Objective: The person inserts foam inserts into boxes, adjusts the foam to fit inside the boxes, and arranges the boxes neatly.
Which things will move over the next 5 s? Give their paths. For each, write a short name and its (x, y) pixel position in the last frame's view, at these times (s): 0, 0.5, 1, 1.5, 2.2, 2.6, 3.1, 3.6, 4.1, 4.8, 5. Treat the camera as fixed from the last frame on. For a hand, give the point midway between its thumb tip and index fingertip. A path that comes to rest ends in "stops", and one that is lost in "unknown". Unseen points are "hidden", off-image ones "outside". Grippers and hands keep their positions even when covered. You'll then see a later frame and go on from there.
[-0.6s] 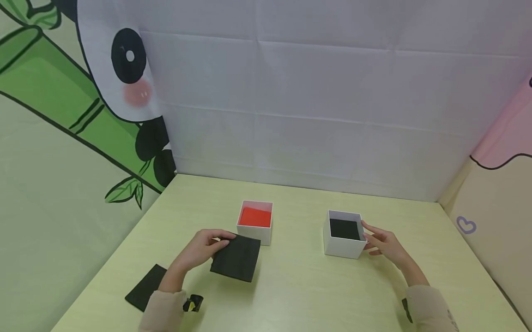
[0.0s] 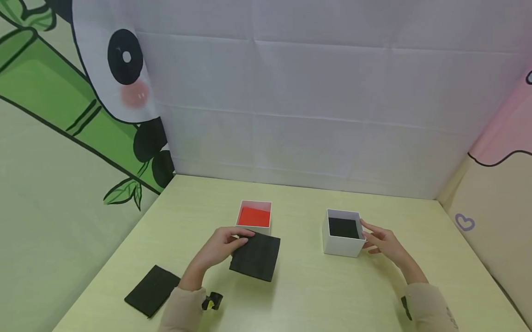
black square foam sheet: (255, 255) (274, 247) (293, 240) (310, 234) (327, 227) (335, 224) (341, 225) (347, 224) (346, 222) (342, 232) (344, 235)
left hand: (243, 238) (262, 230) (280, 222) (297, 216) (312, 210) (319, 208) (325, 209) (331, 210) (329, 212) (326, 222) (326, 224)

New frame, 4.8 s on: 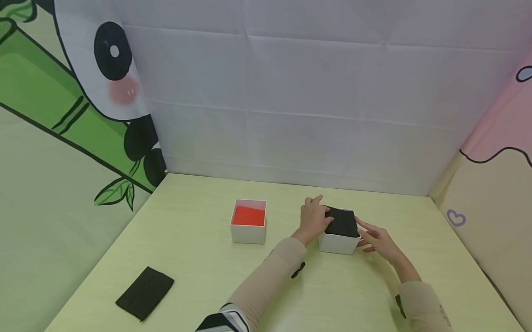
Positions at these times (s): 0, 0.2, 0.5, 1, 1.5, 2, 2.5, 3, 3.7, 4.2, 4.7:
left hand: (323, 212) (323, 215) (324, 215) (322, 228) (324, 235) (322, 232) (324, 236) (337, 243) (327, 241) (323, 244) (327, 236)

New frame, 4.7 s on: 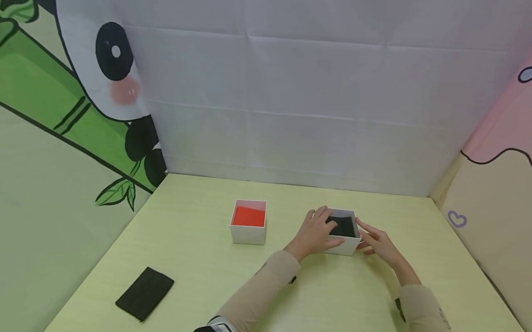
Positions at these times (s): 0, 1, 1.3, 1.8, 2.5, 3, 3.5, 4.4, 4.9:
left hand: (331, 233) (326, 236) (323, 240) (316, 243) (306, 248) (298, 251) (289, 255) (259, 264) (243, 262)

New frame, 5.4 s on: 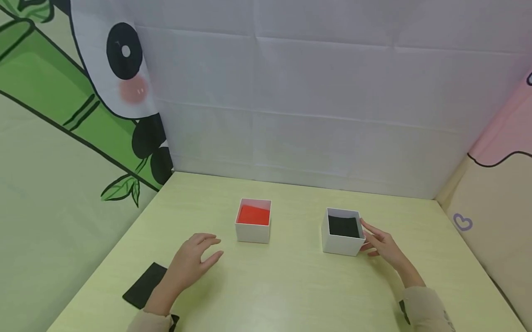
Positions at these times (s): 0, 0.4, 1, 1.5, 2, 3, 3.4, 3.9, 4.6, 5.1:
black square foam sheet: (145, 286) (145, 286) (145, 286) (145, 286) (149, 291) (150, 284) (162, 277) (182, 277) (225, 271) (251, 273)
left hand: (215, 247) (189, 244) (175, 255) (159, 277) (153, 280) (150, 266) (162, 257) (182, 257) (215, 258) (239, 260)

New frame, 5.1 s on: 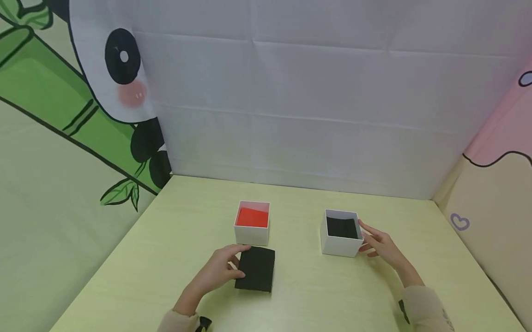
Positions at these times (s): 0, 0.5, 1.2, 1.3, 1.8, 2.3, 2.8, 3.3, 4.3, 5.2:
black square foam sheet: (256, 268) (277, 266) (298, 250) (300, 248) (310, 238) (321, 229) (326, 221) (333, 219) (343, 222) (344, 223)
left hand: (242, 260) (262, 257) (282, 242) (283, 239) (292, 231) (302, 220) (308, 213) (317, 209) (325, 218) (334, 220)

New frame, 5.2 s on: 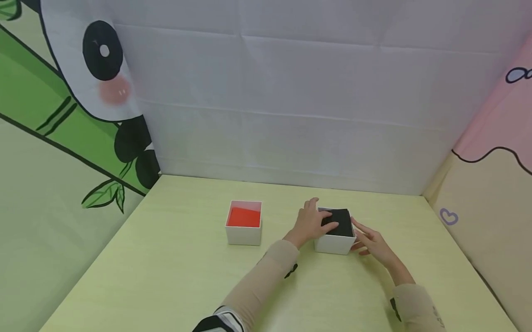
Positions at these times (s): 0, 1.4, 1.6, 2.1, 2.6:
left hand: (325, 219) (336, 238) (331, 235) (323, 234) (327, 230)

